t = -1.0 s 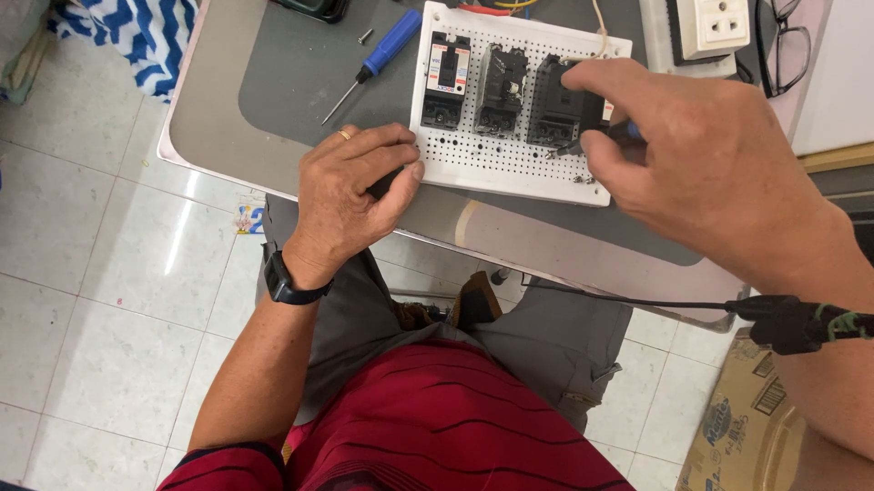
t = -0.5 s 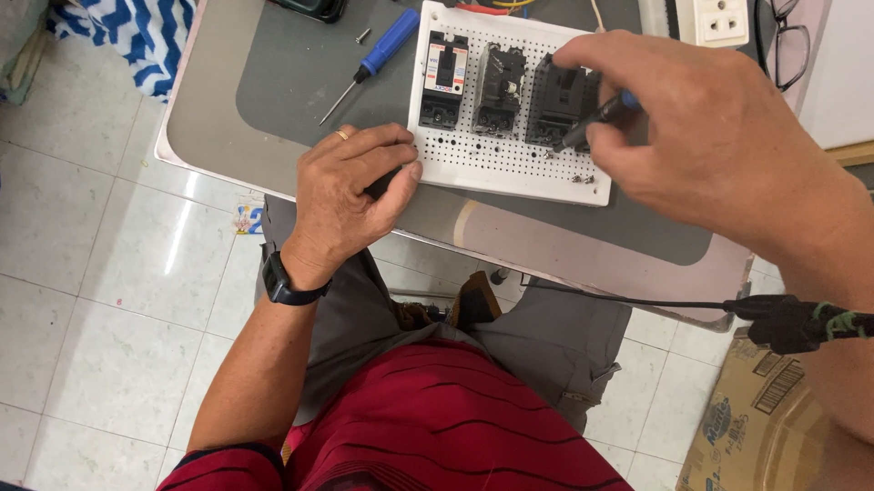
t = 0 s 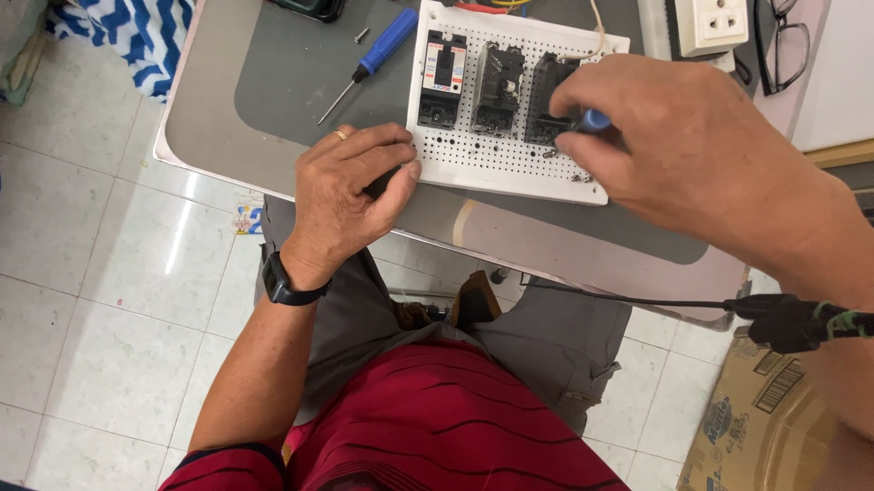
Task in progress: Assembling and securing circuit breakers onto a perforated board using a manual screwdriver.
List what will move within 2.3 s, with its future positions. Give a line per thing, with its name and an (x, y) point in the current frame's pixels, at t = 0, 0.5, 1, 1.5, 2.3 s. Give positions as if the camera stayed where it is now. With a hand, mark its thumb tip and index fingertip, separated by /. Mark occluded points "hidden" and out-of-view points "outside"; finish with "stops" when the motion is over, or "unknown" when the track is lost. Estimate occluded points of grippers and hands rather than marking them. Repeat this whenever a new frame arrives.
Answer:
black screwdriver with blue cap: (579, 132) (646, 121) (677, 113) (663, 120) (671, 123)
right hand: (565, 140)/(562, 111) (642, 113)/(648, 111) (683, 97)/(690, 101) (649, 112)/(661, 104) (654, 111)/(667, 123)

